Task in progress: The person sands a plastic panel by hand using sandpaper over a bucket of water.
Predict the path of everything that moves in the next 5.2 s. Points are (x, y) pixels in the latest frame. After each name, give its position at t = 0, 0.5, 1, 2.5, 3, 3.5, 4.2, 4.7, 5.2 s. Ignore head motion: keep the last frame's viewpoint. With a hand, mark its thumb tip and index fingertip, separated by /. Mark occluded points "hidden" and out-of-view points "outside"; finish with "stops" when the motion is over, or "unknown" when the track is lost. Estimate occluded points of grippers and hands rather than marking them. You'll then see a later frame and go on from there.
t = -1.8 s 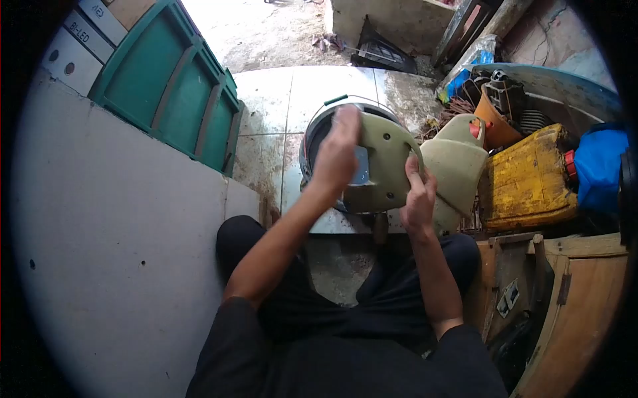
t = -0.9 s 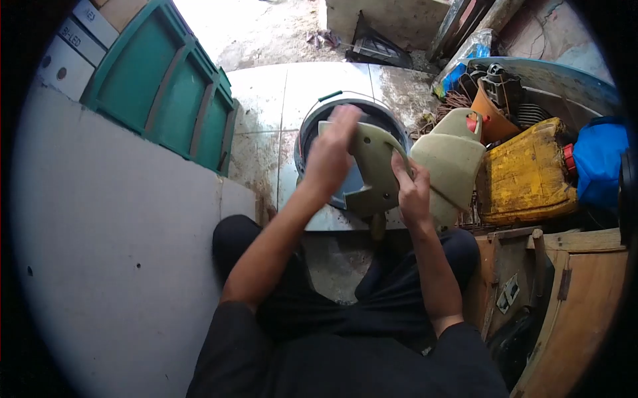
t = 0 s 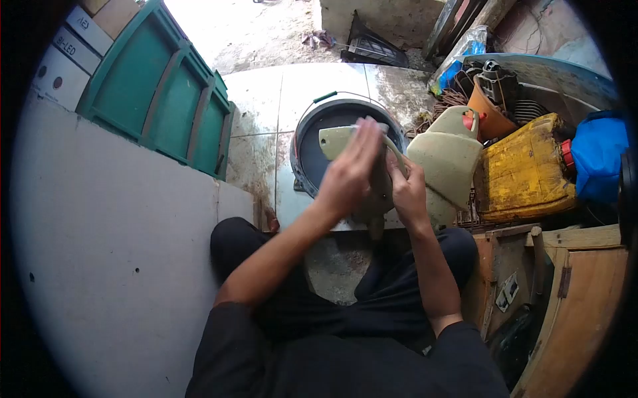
olive U-shaped plastic panel with handle slot: (381, 167) (388, 162) (357, 140) (373, 181) (380, 179) (380, 157) (369, 171) (371, 170) (360, 168)
small gray piece of sandpaper: (380, 128) (381, 132) (365, 143) (360, 126) (375, 132) (361, 129) (358, 131) (355, 127) (333, 119)
left hand: (356, 159)/(369, 124) (367, 170)/(378, 131) (369, 167)/(382, 133) (359, 159)/(381, 131) (360, 160)/(381, 130) (345, 142)/(362, 121) (346, 150)/(364, 127) (357, 154)/(379, 134) (326, 124)/(333, 116)
right hand: (388, 152)/(375, 151) (389, 151)/(377, 149) (395, 149)/(381, 145) (406, 143)/(380, 138) (393, 157)/(383, 143) (377, 167)/(375, 148) (371, 175)/(367, 164) (372, 181)/(369, 169) (375, 176)/(368, 157)

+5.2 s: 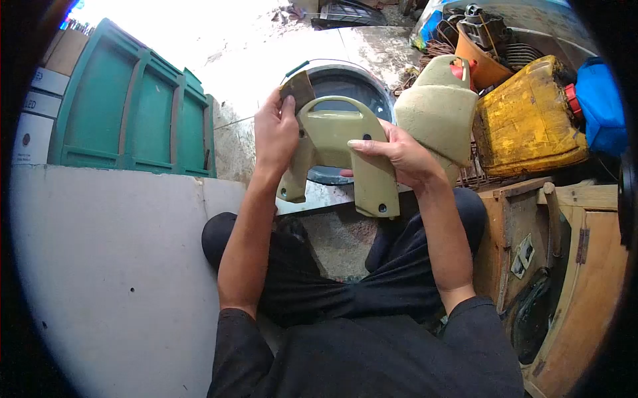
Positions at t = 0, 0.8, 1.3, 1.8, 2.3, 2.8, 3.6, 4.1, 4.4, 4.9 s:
olive U-shaped plastic panel with handle slot: (337, 137) (336, 123) (362, 139) (368, 139) (373, 139) (376, 133) (326, 119) (363, 135) (341, 129) (337, 130)
small gray piece of sandpaper: (298, 90) (332, 100) (353, 109) (341, 107) (352, 107) (350, 102) (373, 115) (355, 105) (324, 89) (317, 96)
left hand: (291, 97)/(299, 86) (283, 85)/(287, 69) (338, 131)/(358, 101) (339, 135)/(359, 108) (341, 136)/(367, 110) (340, 134)/(361, 107) (352, 140)/(372, 115) (338, 127)/(353, 102) (309, 110)/(321, 80) (306, 107)/(314, 84)
right hand: (354, 145)/(345, 124) (357, 144)/(348, 117) (359, 152)/(351, 115) (362, 157)/(353, 118) (369, 153)/(355, 114) (371, 152)/(361, 113) (367, 152)/(360, 115) (364, 155)/(355, 115) (362, 160)/(352, 117) (359, 161)/(347, 118)

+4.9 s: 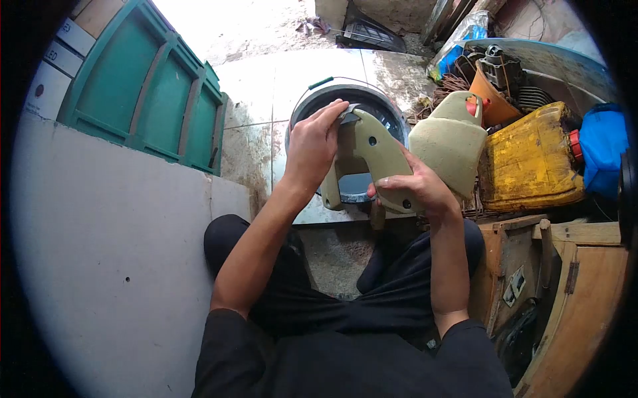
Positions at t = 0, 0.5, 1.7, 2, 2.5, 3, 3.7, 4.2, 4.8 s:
olive U-shaped plastic panel with handle slot: (363, 150) (385, 160) (359, 140) (391, 162) (397, 165) (390, 147) (393, 144) (396, 143) (375, 133)
small gray piece of sandpaper: (348, 114) (383, 129) (401, 152) (388, 132) (392, 139) (377, 129) (382, 132) (381, 125) (348, 103)
left hand: (336, 123)/(347, 102) (360, 144)/(378, 117) (379, 173)/(404, 149) (373, 163)/(396, 140) (371, 162)/(393, 139) (367, 154)/(381, 124) (360, 155)/(388, 128) (365, 156)/(392, 131) (344, 132)/(352, 96)
right hand: (381, 183)/(372, 140) (381, 179)/(374, 138) (389, 170)/(386, 130) (385, 182)/(375, 144) (387, 179)/(376, 137) (407, 145)/(386, 132) (428, 123)/(384, 133) (425, 124)/(381, 136) (422, 128)/(378, 142)

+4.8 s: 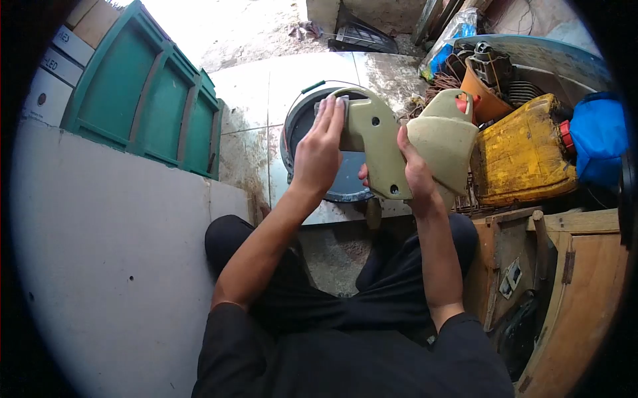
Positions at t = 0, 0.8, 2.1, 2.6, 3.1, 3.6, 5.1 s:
olive U-shaped plastic panel with handle slot: (363, 133) (355, 139) stops
small gray piece of sandpaper: (337, 105) (343, 105) (342, 109) stops
left hand: (335, 134)/(340, 99) (324, 130)/(334, 98) (343, 129)/(344, 108) (334, 131)/(342, 109) (333, 130)/(345, 109) (327, 122)/(336, 103) (338, 126)/(348, 109)
right hand: (408, 126)/(367, 141) (389, 133)/(356, 136) (376, 138)/(359, 125) (382, 137)/(355, 129) (381, 141)/(357, 127) (382, 140)/(354, 138) (380, 138)/(355, 127)

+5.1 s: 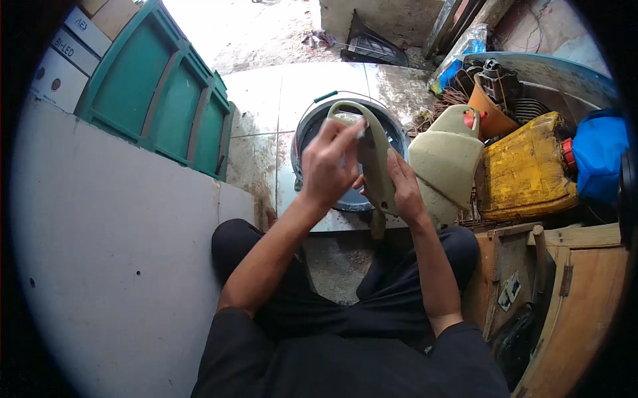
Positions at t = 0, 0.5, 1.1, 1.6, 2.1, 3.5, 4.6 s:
olive U-shaped plastic panel with handle slot: (371, 154) (365, 156) (360, 157) (357, 155) (361, 152) (363, 155) (357, 157)
small gray piece of sandpaper: (359, 126) (351, 123) (343, 123) (333, 126) (344, 126) (347, 130) (336, 125)
left hand: (352, 137)/(363, 122) (354, 135)/(354, 134) (344, 127)/(346, 128) (344, 120)/(350, 124) (349, 124)/(349, 128) (349, 132)/(345, 122) (346, 126)/(347, 123)
right hand: (391, 151)/(368, 139) (378, 153)/(363, 138) (368, 158)/(354, 146) (371, 157)/(358, 138) (373, 160)/(359, 139) (378, 161)/(358, 145) (367, 170)/(353, 149)

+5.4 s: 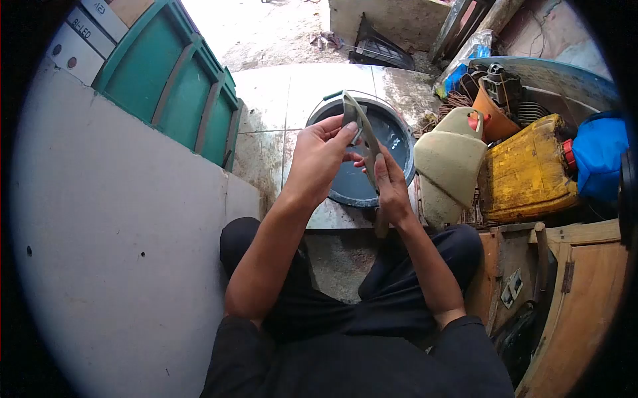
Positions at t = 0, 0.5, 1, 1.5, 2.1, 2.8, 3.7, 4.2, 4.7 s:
small gray piece of sandpaper: (350, 116) (356, 118) (358, 120) (364, 125) (356, 112) (366, 119) (371, 124) (342, 120) (346, 121)
left hand: (359, 125)/(363, 120) (364, 124)/(362, 116) (367, 127)/(366, 121) (374, 130)/(369, 123) (360, 120)/(363, 117) (354, 130)/(358, 110) (361, 135)/(372, 118) (355, 119)/(350, 109) (361, 120)/(353, 117)
right hand: (376, 158)/(365, 136) (382, 156)/(369, 135) (386, 154)/(372, 134) (386, 156)/(373, 133) (382, 159)/(361, 142) (400, 151)/(367, 144) (403, 152)/(368, 145) (399, 153)/(368, 143) (391, 157)/(364, 147)

